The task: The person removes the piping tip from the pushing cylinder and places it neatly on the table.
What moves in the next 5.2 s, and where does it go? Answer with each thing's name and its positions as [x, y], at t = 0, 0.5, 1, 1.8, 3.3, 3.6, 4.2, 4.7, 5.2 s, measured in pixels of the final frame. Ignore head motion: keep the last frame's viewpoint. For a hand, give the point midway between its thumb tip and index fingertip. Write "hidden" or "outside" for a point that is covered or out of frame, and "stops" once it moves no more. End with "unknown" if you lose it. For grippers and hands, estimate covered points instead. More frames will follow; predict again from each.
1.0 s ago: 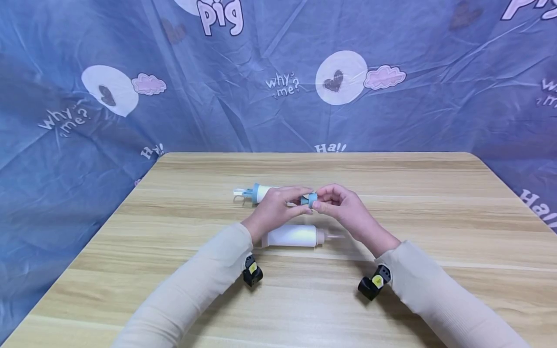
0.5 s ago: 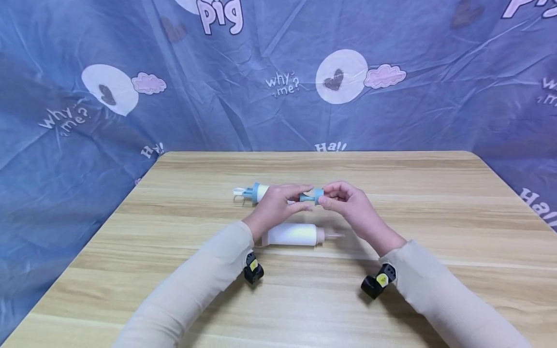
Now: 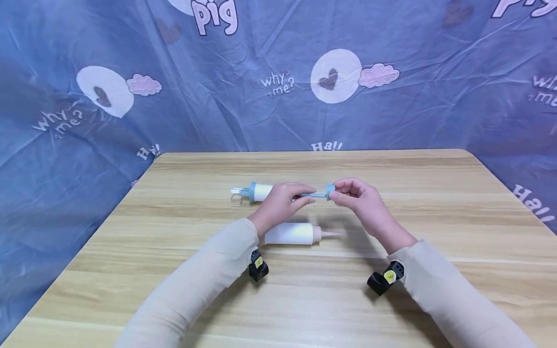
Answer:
blue piping tip: [312, 195] [324, 193] [335, 187] [349, 196] [350, 202] [342, 204] stops
blue screw ring: [331, 191] [350, 188] [368, 188] [379, 199] [378, 202] [378, 204] hidden hidden [374, 204]
left hand: [322, 197] [330, 196] [341, 189] [350, 200] [352, 197] [346, 190] [310, 213] [305, 235] [305, 237]
right hand: [337, 191] [359, 185] [374, 186] [383, 197] [385, 198] [387, 189] [357, 187] [338, 201] [335, 206]

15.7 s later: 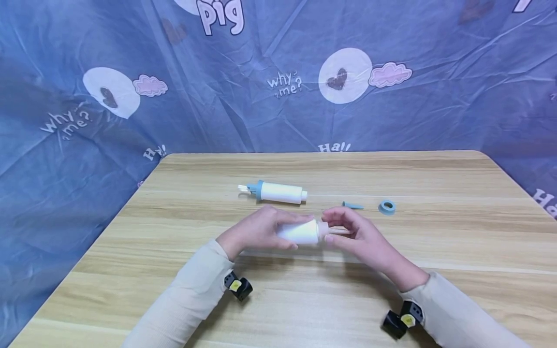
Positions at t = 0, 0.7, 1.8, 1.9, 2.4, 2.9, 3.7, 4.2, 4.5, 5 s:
white piping cylinder with pink collar: [294, 232] [294, 232] [286, 237] [283, 237] [271, 238] [269, 238] [247, 241] stops
pale pink piping tip: [340, 230] [342, 231] [343, 234] [343, 234] [342, 234] [342, 234] [336, 236] [335, 237] stops
left hand: [309, 236] [309, 236] [301, 238] [298, 239] [284, 241] [284, 240] [319, 234] [326, 237] stops

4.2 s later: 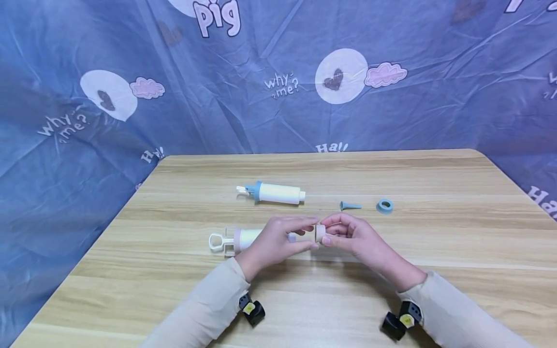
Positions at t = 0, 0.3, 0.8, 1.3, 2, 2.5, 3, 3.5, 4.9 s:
pale pink screw ring: [320, 232] [319, 233] [317, 232] [312, 229] [310, 229] [312, 230] [315, 235] [318, 237] [314, 231]
pale pink piping tip: [333, 236] [332, 237] [329, 235] [324, 233] [324, 230] [322, 230] [322, 236] [308, 238] [302, 231]

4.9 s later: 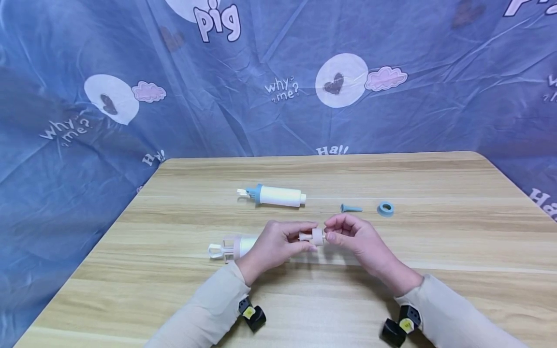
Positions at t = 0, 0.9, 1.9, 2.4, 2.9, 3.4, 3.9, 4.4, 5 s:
pale pink screw ring: [318, 237] [320, 237] [366, 227] [389, 226] [402, 228] [404, 234] stops
pale pink piping tip: [306, 237] [308, 238] [335, 231] [345, 233] [358, 235] [366, 235] [367, 241] stops
left hand: [323, 240] [326, 241] [344, 234] [356, 236] [368, 239] [377, 238] [376, 243] stops
right hand: [331, 233] [328, 240] [374, 228] [396, 226] [409, 228] [409, 233] [406, 237] stops

